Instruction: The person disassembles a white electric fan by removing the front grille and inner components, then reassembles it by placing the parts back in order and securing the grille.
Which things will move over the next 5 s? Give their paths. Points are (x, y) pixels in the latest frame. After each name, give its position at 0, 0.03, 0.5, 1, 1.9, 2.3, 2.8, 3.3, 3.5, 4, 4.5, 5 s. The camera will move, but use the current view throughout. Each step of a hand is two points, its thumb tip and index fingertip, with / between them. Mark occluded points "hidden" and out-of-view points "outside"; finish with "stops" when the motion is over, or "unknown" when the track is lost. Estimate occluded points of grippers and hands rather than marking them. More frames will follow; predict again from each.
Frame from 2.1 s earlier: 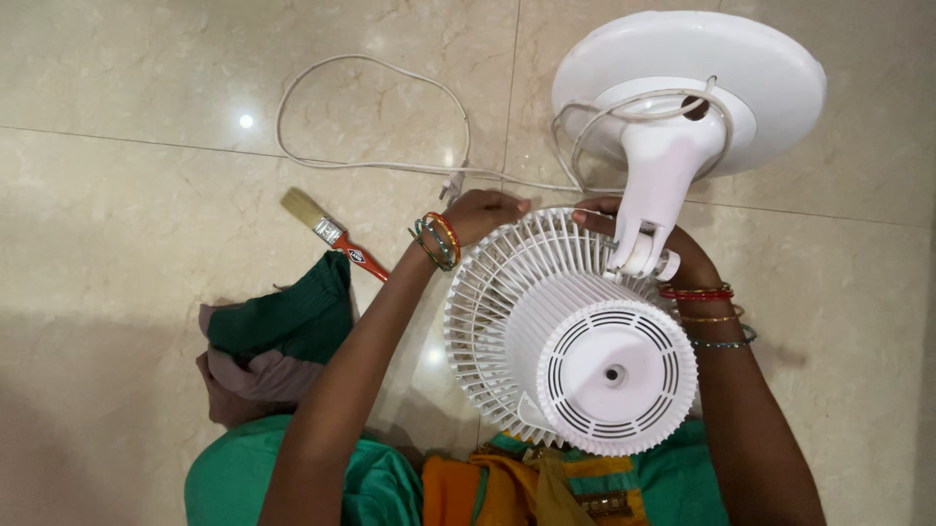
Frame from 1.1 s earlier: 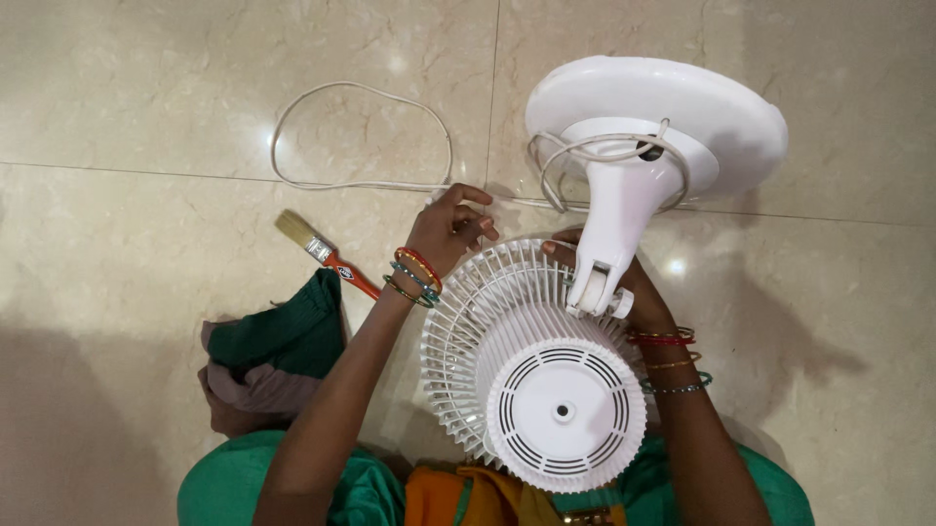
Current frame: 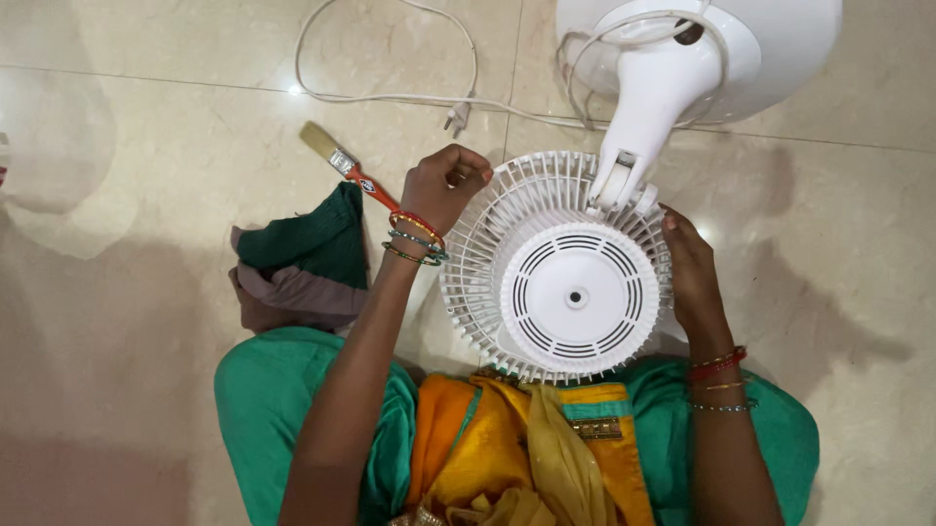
white electric table fan: (592, 226) (594, 228) (598, 240) (603, 262) (565, 255) (567, 248) (574, 240) (574, 237) (571, 237) (566, 250) (590, 264) (589, 280)
left hand: (486, 176)/(485, 169) (480, 180)/(479, 174) (431, 215)/(436, 209) (453, 238)/(450, 235) (450, 235)/(452, 225) (448, 235)/(449, 224) (458, 237)/(461, 228) (446, 238)/(461, 230) (453, 244)/(464, 234) (454, 245)/(463, 242) (422, 283)/(418, 280) (428, 337)/(452, 326)
right hand: (669, 220)/(656, 208) (670, 221)/(656, 209) (669, 224)/(648, 218) (661, 231)/(646, 222) (468, 298)/(462, 266) (491, 276)/(492, 234) (493, 305)/(488, 247) (504, 299)/(504, 259) (507, 299)/(506, 275) (492, 367)/(494, 287) (515, 364)/(516, 276) (506, 360)/(505, 287)

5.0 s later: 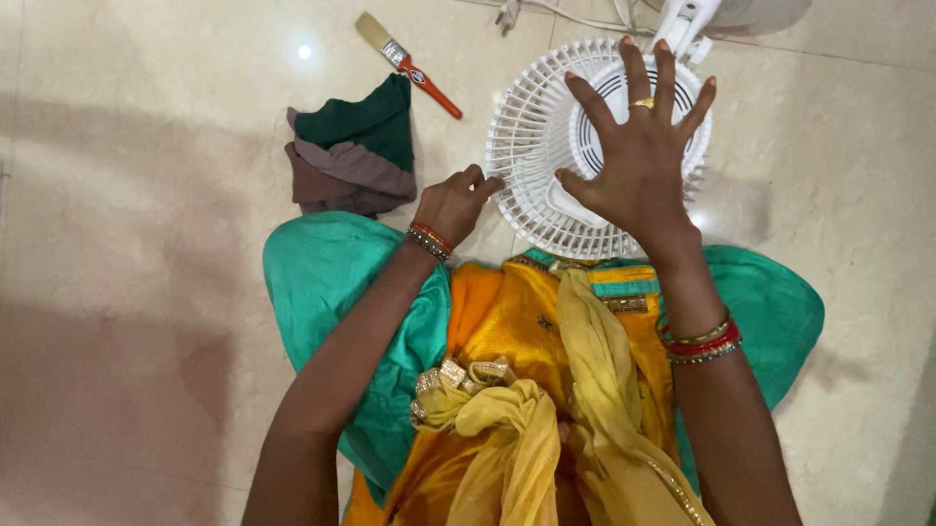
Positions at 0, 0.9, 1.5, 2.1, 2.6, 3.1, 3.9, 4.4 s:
white electric table fan: (643, 73) (639, 88) (641, 89) (640, 92) (638, 91) (638, 90) (631, 74) (616, 67)
left hand: (476, 196)/(499, 185) (486, 196)/(470, 190) (475, 203)/(477, 198) (470, 222)/(496, 195) (485, 196)/(486, 194) (479, 193)/(474, 191) (457, 167)/(470, 163) (479, 169)/(480, 169)
right hand: (556, 174)/(567, 82) (551, 185)/(559, 97) (553, 181)/(559, 97) (552, 181)/(559, 94) (551, 179)/(555, 94) (552, 178)/(556, 97) (551, 172)/(556, 88) (543, 167)/(562, 92)

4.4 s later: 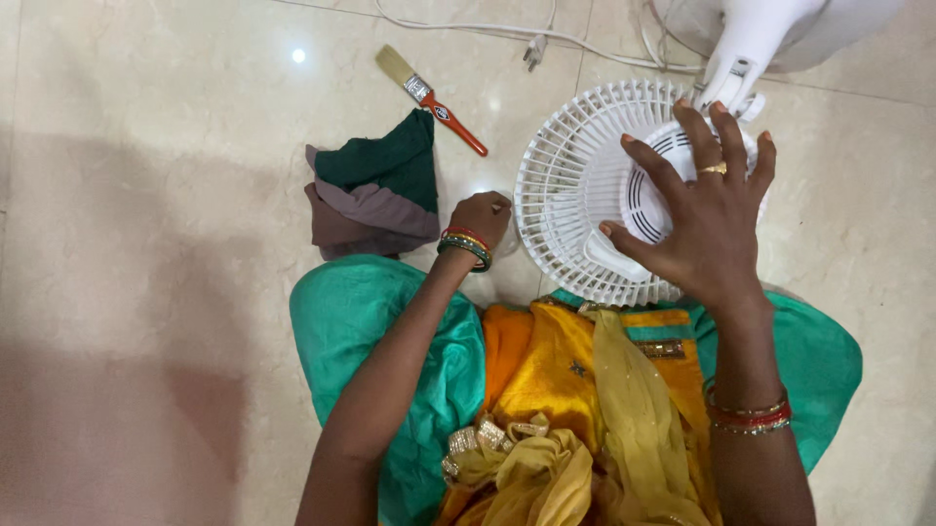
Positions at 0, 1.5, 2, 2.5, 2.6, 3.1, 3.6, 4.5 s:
white electric table fan: (690, 129) (687, 103) (691, 103) (697, 105) (682, 107) (705, 89) (697, 114) (721, 134)
left hand: (508, 203)/(508, 202) (524, 132)/(528, 127) (526, 135)/(532, 125) (522, 134)/(535, 127) (520, 132)/(535, 124) (509, 116)/(514, 115) (475, 159)/(512, 133) (652, 202)/(679, 193)
right hand: (602, 227)/(627, 150) (588, 220)/(603, 151) (590, 216)/(609, 145) (601, 226)/(621, 149) (589, 218)/(605, 143) (720, 168)/(715, 161) (726, 218)/(751, 164) (763, 184)/(722, 179)

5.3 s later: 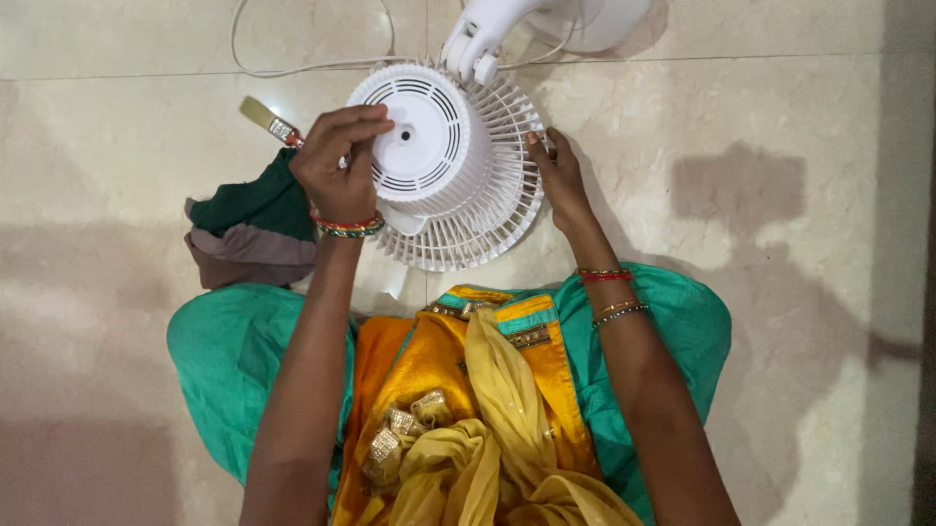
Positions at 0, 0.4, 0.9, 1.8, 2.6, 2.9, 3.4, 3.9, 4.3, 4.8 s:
left hand: (366, 133)/(382, 121) (338, 81)/(349, 70) (470, 265)/(479, 252) (480, 264)/(486, 253) (471, 233)/(470, 231) (482, 236)/(475, 238) (480, 228)/(471, 231) (483, 238)/(480, 230) (486, 243)/(486, 234) (479, 237)/(478, 229)
right hand: (531, 138)/(545, 130) (521, 159)/(518, 148) (521, 210)/(498, 219) (497, 234)/(498, 221) (497, 226)/(482, 227) (496, 225)/(483, 227) (497, 227)/(485, 228) (493, 230)/(484, 235) (498, 226)/(491, 222) (521, 209)/(516, 205)

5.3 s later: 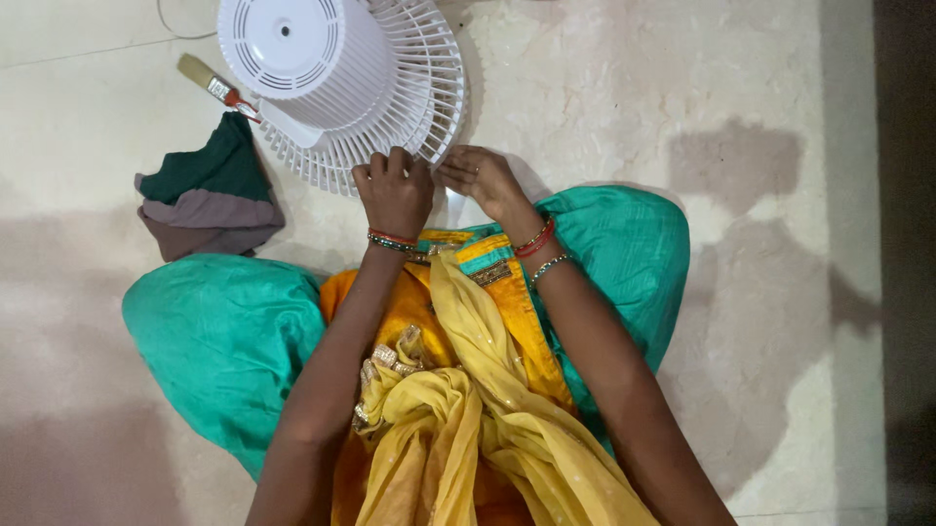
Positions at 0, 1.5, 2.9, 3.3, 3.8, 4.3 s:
white electric table fan: (366, 41) (366, 43) (366, 20) (368, 19) (371, 22) (377, 24)
left hand: (422, 168)/(419, 170) (420, 165)/(420, 161) (420, 171)/(417, 167) (422, 171)/(414, 175) (421, 173)/(416, 180) (356, 163)/(356, 153)
right hand: (462, 154)/(452, 151) (460, 163)/(451, 158) (460, 171)/(454, 164) (461, 173)/(454, 166) (461, 176)/(451, 166) (469, 163)/(456, 161)

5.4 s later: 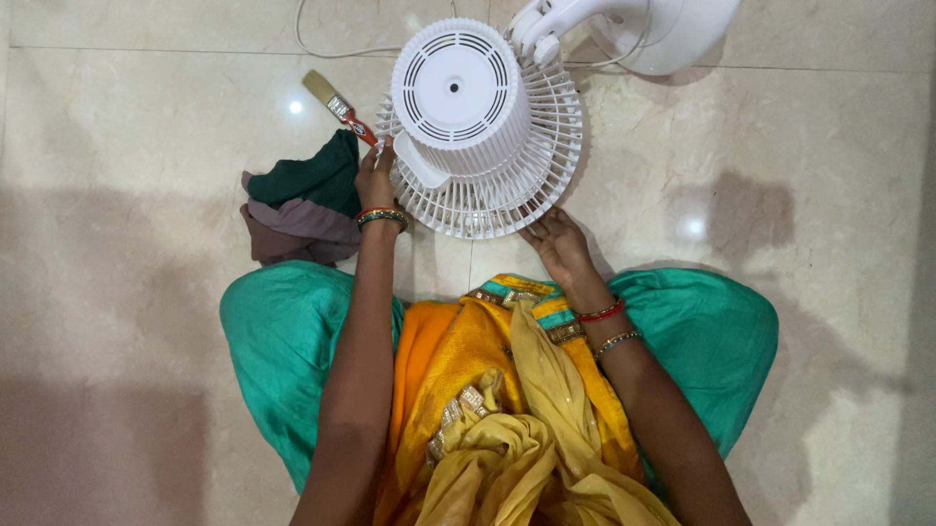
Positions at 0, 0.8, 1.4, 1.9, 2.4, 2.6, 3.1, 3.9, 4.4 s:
white electric table fan: (506, 76) (509, 59) (513, 64) (517, 76) (517, 73) stops
right hand: (545, 215)/(538, 201) (527, 224)/(525, 211) (520, 250)/(516, 236) (537, 236)/(539, 230) (555, 222)/(552, 218) (551, 225)/(549, 219) (547, 222)/(548, 218) (565, 219)/(555, 216) (548, 220)/(554, 204)

